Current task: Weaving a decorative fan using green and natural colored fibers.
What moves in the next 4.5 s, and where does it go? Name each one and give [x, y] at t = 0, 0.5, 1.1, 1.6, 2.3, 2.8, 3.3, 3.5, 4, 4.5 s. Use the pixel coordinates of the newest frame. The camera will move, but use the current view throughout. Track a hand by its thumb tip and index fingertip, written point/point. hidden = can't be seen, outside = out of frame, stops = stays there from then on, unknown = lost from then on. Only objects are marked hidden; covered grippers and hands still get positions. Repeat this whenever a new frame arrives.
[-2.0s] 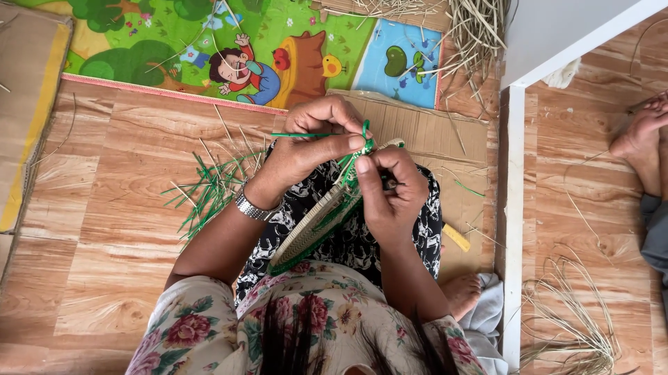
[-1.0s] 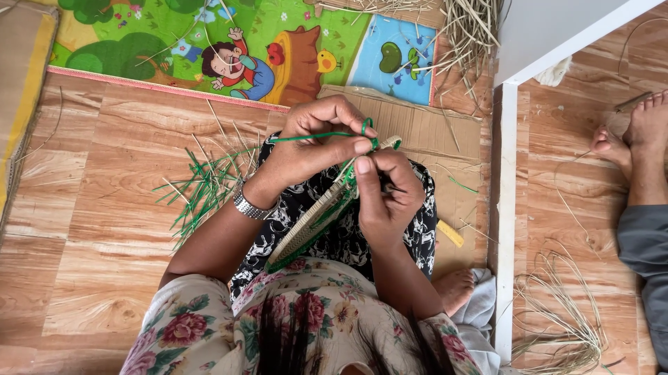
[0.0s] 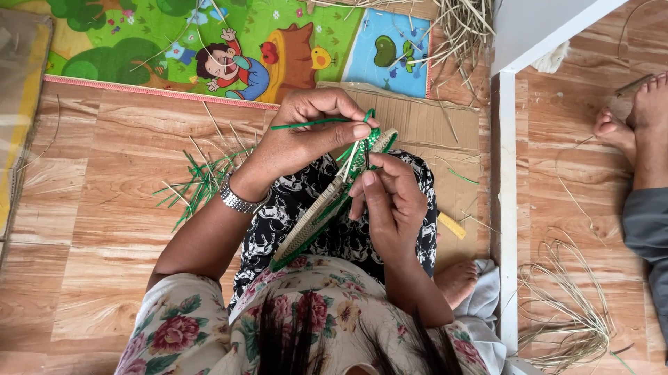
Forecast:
round green and natural woven fan: [324, 205] [329, 204] [375, 202] [398, 201] [400, 201] [405, 203] [406, 204] [412, 205] stops
metal awl with black handle: [367, 160] [377, 160] [439, 169] [463, 170] [467, 166] [470, 166] [468, 165] [472, 167] [477, 170] hidden
left hand: [367, 128]/[368, 123] [374, 129]/[373, 124] [437, 131]/[441, 130] [465, 138]/[463, 141] [464, 135]/[462, 137] [462, 142]/[455, 143] [457, 147]/[453, 144] [460, 148]/[458, 144] [466, 152]/[464, 152] [460, 139]/[457, 141]
right hand: [371, 177]/[369, 156] [381, 177]/[376, 153] [443, 180]/[435, 159] [467, 182]/[458, 161] [471, 181]/[463, 157] [472, 181]/[460, 157] [475, 183]/[460, 159] [478, 187]/[463, 160] [487, 190]/[469, 166] [452, 187]/[461, 155]

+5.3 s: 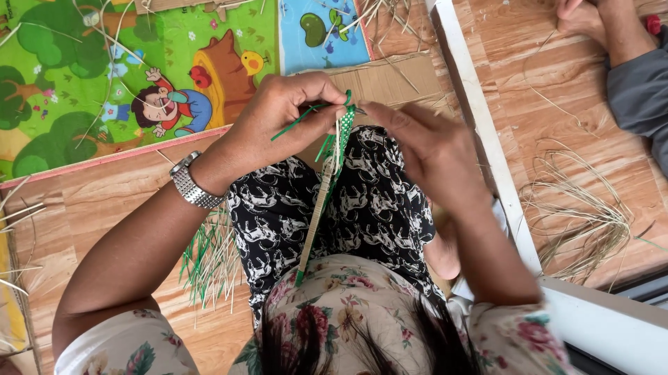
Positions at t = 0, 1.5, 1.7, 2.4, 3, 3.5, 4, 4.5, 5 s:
round green and natural woven fan: [325, 192] [310, 192] [310, 193] [307, 195] stops
metal awl with black handle: hidden [483, 52] [482, 62] [473, 33] [473, 76] [456, 109] [457, 11] [444, 30] [449, 98]
left hand: [334, 116]/[341, 110] [327, 113]/[330, 114] [324, 111]/[331, 112] [325, 111]/[328, 113] [320, 110]/[323, 109] [313, 110]/[317, 112] [321, 114]/[326, 118] [320, 115]/[330, 117] [317, 110]/[320, 112]
right hand: [394, 124]/[371, 106] [379, 94]/[354, 88] [378, 93]/[351, 84] [377, 91]/[356, 90] [363, 97]/[340, 84] [359, 97]/[335, 83] [373, 83]/[359, 88] [364, 79]/[373, 97] [348, 86]/[366, 96]

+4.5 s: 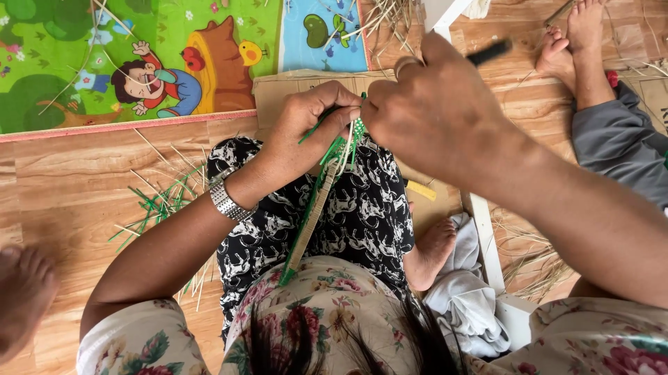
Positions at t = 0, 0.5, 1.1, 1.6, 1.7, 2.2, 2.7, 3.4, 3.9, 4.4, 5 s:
round green and natural woven fan: [323, 193] [319, 190] [320, 187] [309, 188] [307, 189] [307, 188] [307, 190] [304, 193] [300, 192] stops
metal awl with black handle: [481, 55] [477, 117] [406, 94] [363, 148] [360, 149] [352, 155] [408, 142] [402, 106] [390, 107] [381, 103] [371, 157]
left hand: [348, 114]/[357, 118] [344, 109]/[347, 112] [345, 113]/[349, 114] [331, 97]/[331, 93] [329, 98]/[328, 95] [328, 99]/[328, 95] [335, 104]/[334, 103] [333, 99]/[336, 94] [323, 93]/[330, 92] [318, 96]/[325, 93] [320, 93]/[323, 91]
right hand: [396, 88]/[403, 106] [381, 91]/[398, 104] [401, 103]/[380, 99] [323, 144]/[334, 143] [322, 141]/[334, 144] [314, 146]/[319, 142] [365, 163]/[364, 155] [355, 119]/[366, 110] [339, 99]/[350, 94] [332, 101]/[338, 92] [346, 155]/[342, 129]

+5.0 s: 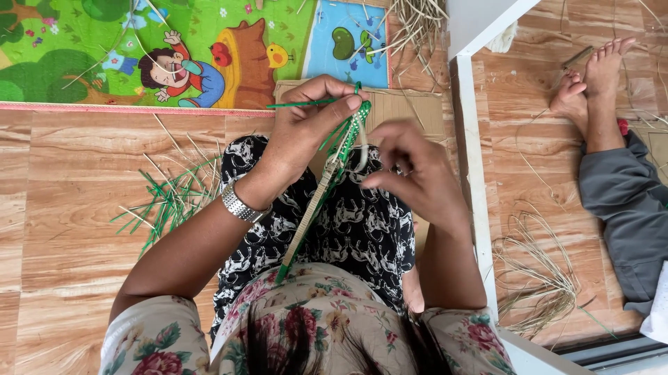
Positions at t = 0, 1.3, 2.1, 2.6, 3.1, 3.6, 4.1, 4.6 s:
round green and natural woven fan: [324, 189] [334, 188] [337, 193] [327, 205] [323, 214] [329, 209] [338, 201] [360, 197]
metal awl with black handle: [401, 166] hidden [530, 138] [525, 158] [510, 175] [539, 61] [412, 144] [415, 149]
left hand: [360, 98]/[363, 96] [366, 116]/[376, 113] [367, 129]/[384, 111] [371, 127]/[385, 110] [376, 125]/[388, 111] [381, 127]/[395, 121] [384, 138]/[394, 130] [397, 141]/[407, 137]
right hand: [377, 160]/[374, 135] [400, 147]/[383, 121] [429, 126]/[402, 109] [421, 129]/[405, 104] [413, 125]/[405, 101] [443, 109]/[432, 121] [436, 162]/[413, 136] [414, 178]/[412, 150]

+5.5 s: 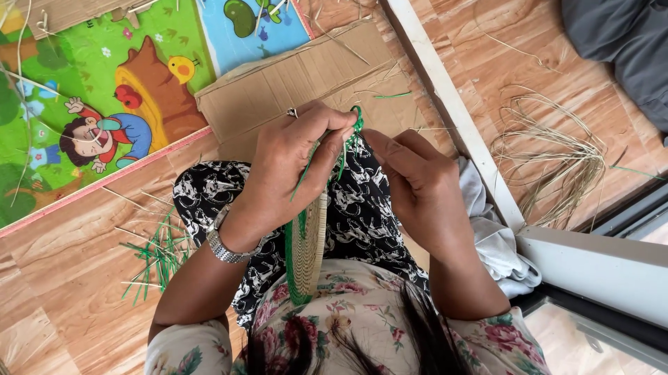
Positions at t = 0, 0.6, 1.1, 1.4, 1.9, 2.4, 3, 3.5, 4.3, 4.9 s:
round green and natural woven fan: [312, 221] [318, 217] [288, 214] [286, 213] [295, 209] [306, 200] [270, 211] [304, 211] [279, 203] [252, 206]
metal awl with black handle: hidden hidden [316, 145] [306, 142] [318, 136] [323, 128] hidden hidden hidden hidden
left hand: [342, 140]/[352, 129] [335, 121]/[345, 121] [291, 129]/[294, 127] [286, 129]/[290, 126] [301, 126]/[310, 123] [307, 113]/[314, 111] [248, 124]/[255, 119] [314, 123]/[327, 119] [258, 113]/[265, 108] [213, 115]/[219, 110]
right hand: [383, 165]/[364, 137] [357, 145]/[344, 127] [311, 153]/[308, 128] [308, 149]/[306, 136] [334, 143]/[316, 133] [330, 130]/[320, 138] [296, 144]/[280, 125] [360, 146]/[328, 127] [287, 130]/[277, 121] [257, 126]/[231, 113]

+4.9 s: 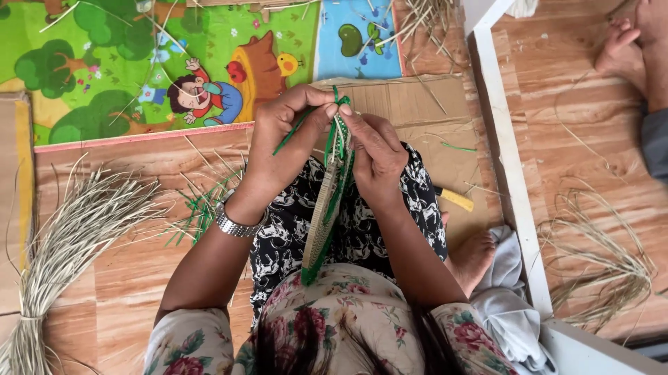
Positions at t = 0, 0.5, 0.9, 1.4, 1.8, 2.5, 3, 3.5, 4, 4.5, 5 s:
round green and natural woven fan: [330, 194] [311, 196] [315, 193] [312, 198] [312, 197] [317, 196] [317, 195] [314, 195] [309, 196] [305, 196] [304, 199]
metal awl with black handle: hidden [330, 122] [331, 126] [333, 131] [332, 131] [340, 135] [338, 131] [335, 127] [331, 124] [335, 136] [336, 137]
left hand: [331, 106]/[337, 104] [310, 113]/[314, 109] [313, 115]/[322, 114] [315, 118]/[320, 116] [311, 120]/[317, 116] [324, 121]/[330, 118] [322, 122]/[328, 121] [318, 123]/[322, 119] [311, 157]/[310, 152] [274, 123]/[266, 113] [268, 109]/[266, 95]
right hand: [357, 128]/[345, 110] [335, 127]/[330, 113] [347, 136]/[331, 119] [338, 133]/[333, 127] [338, 136]/[331, 128] [349, 137]/[337, 136] [345, 135]/[338, 135] [333, 132]/[330, 132] [325, 125]/[327, 130] [316, 133]/[321, 133] [314, 137]/[320, 135]

